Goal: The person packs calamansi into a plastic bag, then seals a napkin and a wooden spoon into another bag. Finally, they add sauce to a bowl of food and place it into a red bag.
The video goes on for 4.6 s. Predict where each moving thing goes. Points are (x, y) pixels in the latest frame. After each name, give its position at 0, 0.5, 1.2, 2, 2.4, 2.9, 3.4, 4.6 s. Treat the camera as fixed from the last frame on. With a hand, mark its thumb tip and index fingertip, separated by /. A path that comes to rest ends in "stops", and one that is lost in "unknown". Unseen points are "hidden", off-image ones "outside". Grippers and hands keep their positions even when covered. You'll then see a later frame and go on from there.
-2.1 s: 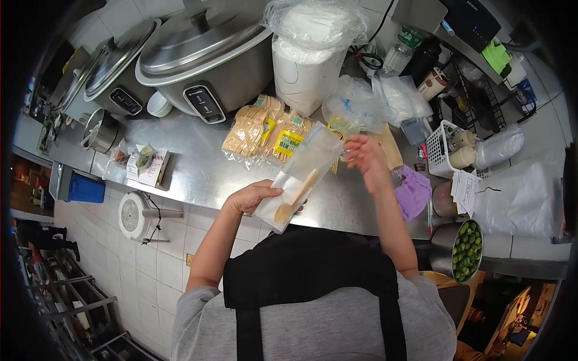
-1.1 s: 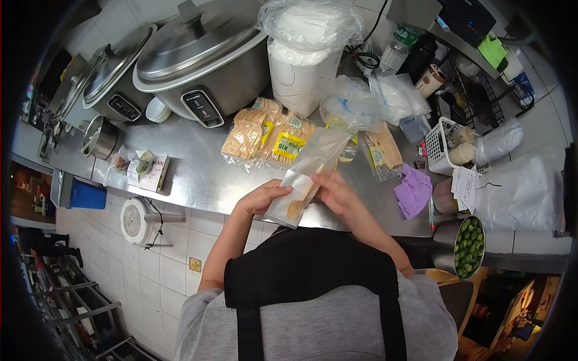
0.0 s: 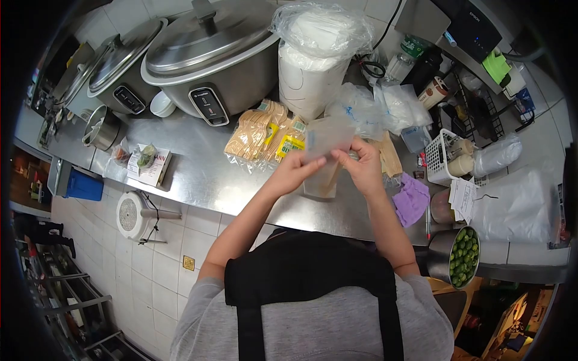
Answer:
clear plastic bag with napkin and wooden cutlery: (325, 158) (323, 194) (319, 201) (335, 174) (327, 172) (300, 172) (294, 175) (304, 170)
left hand: (324, 166)/(328, 162) (305, 221)/(315, 213) (301, 191)/(315, 206) (325, 193)/(333, 203) (315, 171)/(323, 184) (282, 170)/(287, 192) (275, 175)/(283, 196) (294, 165)/(293, 187)
right hand: (335, 154)/(335, 148) (333, 223)/(330, 216) (332, 201)/(336, 209) (338, 167)/(334, 165) (332, 164)/(328, 161) (504, 61)/(510, 67) (510, 58)/(508, 59) (308, 161)/(309, 131)

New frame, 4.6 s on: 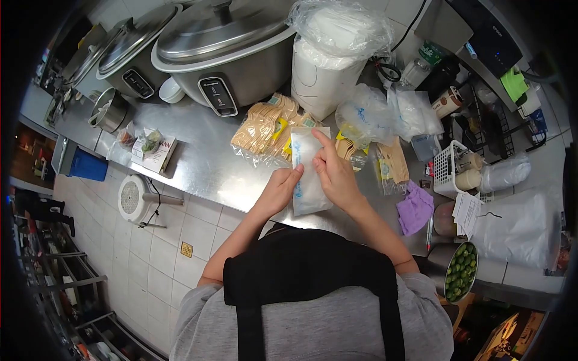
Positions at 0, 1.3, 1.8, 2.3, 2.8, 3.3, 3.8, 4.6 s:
clear plastic bag with napkin and wooden cutlery: (310, 170) (418, 111) stops
clear plastic bag with blue print: hidden hidden hidden (380, 121) (346, 184) (338, 188) (313, 165) (318, 166)
left hand: (301, 164)/(297, 186) (296, 182)/(302, 176) (301, 186)/(307, 182) (294, 186)/(300, 180) (339, 192)/(334, 154) (327, 184)/(322, 177) (306, 151)/(296, 126) (306, 142)/(309, 135)
right hand: (315, 161)/(319, 131) (436, 154)/(440, 150) (422, 210)/(425, 208) (387, 139)/(388, 135) (371, 156)/(370, 160) (367, 153)/(367, 141) (342, 164)/(345, 163) (341, 151)/(347, 145)

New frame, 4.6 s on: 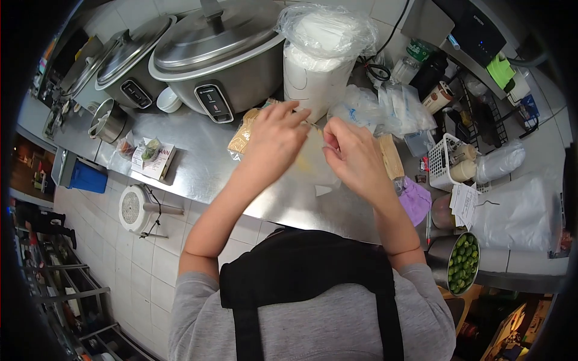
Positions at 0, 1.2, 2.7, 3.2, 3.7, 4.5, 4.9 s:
clear plastic bag with blue print: (312, 162) (287, 165) (272, 154) (282, 160) (301, 164) (291, 189) (292, 189)
white paper napkin: hidden hidden (302, 187) (338, 198) (306, 177) (275, 193) (277, 194)
left hand: (298, 140)/(300, 133) (285, 204)/(291, 199) (292, 180)/(285, 160) (291, 190)/(303, 177) (319, 202)/(336, 180) (318, 227)/(333, 209) (270, 200)/(274, 196)
right hand: (332, 146)/(337, 140) (373, 116)/(373, 116) (326, 183)/(321, 179) (355, 210)/(347, 194) (323, 193)/(318, 176) (288, 193)/(281, 187) (285, 194)/(276, 183)

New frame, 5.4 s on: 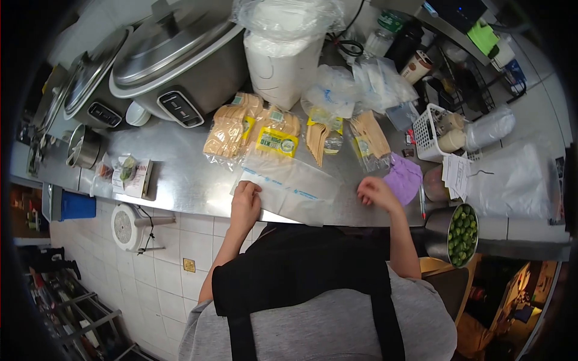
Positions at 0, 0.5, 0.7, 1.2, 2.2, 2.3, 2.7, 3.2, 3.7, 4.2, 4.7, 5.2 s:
wooden spoon: hidden (322, 143) (327, 146) (284, 193) (267, 187) (266, 190) (214, 222) (174, 291) (168, 303) (174, 308) (169, 324) (178, 343)
wooden fork: hidden hidden hidden hidden (390, 160) (376, 146) (204, 220) (174, 291) (168, 303) (174, 308) (169, 324) (178, 343)
left hand: (254, 195)/(258, 191) (260, 197)/(262, 191) (269, 194)/(272, 188) (284, 171)/(288, 162) (252, 165)/(266, 157) (248, 164)/(264, 154) (188, 198)/(200, 186) (147, 289)/(156, 282) (141, 309)/(151, 304) (144, 312)/(158, 312) (144, 332)/(157, 332) (159, 355)/(168, 352)
right hand: (357, 191)/(357, 193) (318, 164)/(325, 161) (326, 166)/(331, 167) (354, 174)/(354, 173) (404, 173)/(408, 175) (392, 169)/(396, 175) (234, 219)/(240, 219) (193, 279)/(199, 279) (186, 290)/(194, 288) (181, 296)/(188, 296) (179, 307)/(189, 306) (188, 327)/(197, 329)

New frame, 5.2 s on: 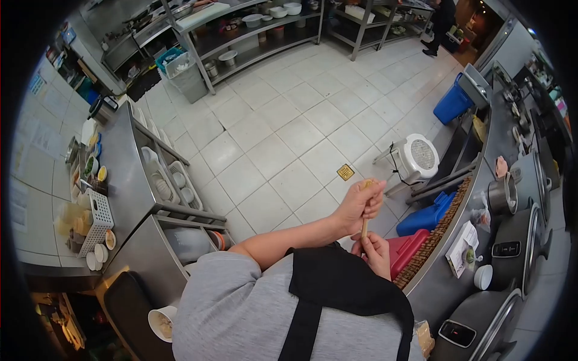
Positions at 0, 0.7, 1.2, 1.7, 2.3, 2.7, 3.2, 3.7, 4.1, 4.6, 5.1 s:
wooden spoon: (366, 215) (427, 280) outside outside hidden hidden hidden hidden hidden hidden hidden
wooden fork: (366, 215) (426, 280) outside outside hidden hidden hidden hidden hidden hidden hidden
white paper bowl of dumplings: (163, 323) (163, 323) (163, 323) (163, 323) (164, 323) (149, 282) (120, 202) (116, 195) (116, 194) (109, 171) (95, 161)
squeeze bottle of amber sauce: hidden hidden hidden hidden hidden (83, 199) (83, 199) (85, 202) (61, 165) (112, 135) (99, 141)
left hand: (380, 178)/(370, 192) (446, 255)/(438, 261) (377, 359)/outside (345, 353)/outside (180, 313)/(169, 325) (158, 287)/(158, 290) (127, 208)/(124, 210) (138, 211)/(122, 219) (126, 196)/(112, 201) (115, 174)/(110, 182) (100, 159)/(88, 173)
right hand: (364, 236)/(352, 238) (412, 296)/(406, 291) outside (300, 348)/(296, 357) (254, 137)/(254, 138) (300, 144)/(301, 143) (144, 139)/(144, 140) (91, 208)/(84, 199) (62, 165)/(62, 159) (112, 139)/(113, 132) (100, 148)/(104, 149)

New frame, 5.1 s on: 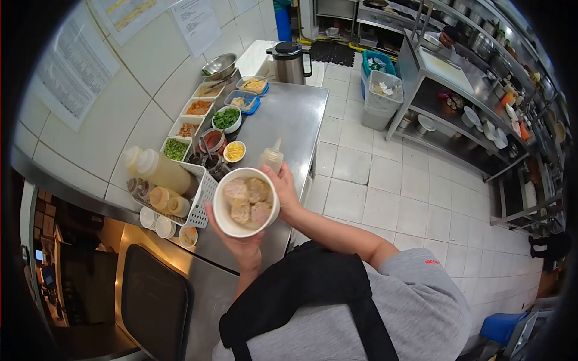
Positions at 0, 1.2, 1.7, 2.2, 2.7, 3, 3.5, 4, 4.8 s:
white paper bowl of dumplings: (246, 202) (248, 203) (252, 202) (247, 203) (215, 248) (222, 318) outside outside outside
squeeze bottle of amber sauce: (271, 162) (271, 156) (250, 142) (259, 144) (173, 176) (185, 184) hidden hidden hidden
left hand: (261, 231)/(222, 206) (235, 223)/(238, 205) (241, 218)/(235, 204) (238, 219)/(229, 205) (215, 268)/(201, 255) (233, 334)/(218, 331) outside outside outside
right hand: (264, 167)/(266, 163) (281, 171)/(254, 156) (250, 169)/(240, 170) (259, 163)/(251, 163) (178, 178)/(170, 146) (187, 188)/(176, 160) (212, 318)/(229, 309) outside outside

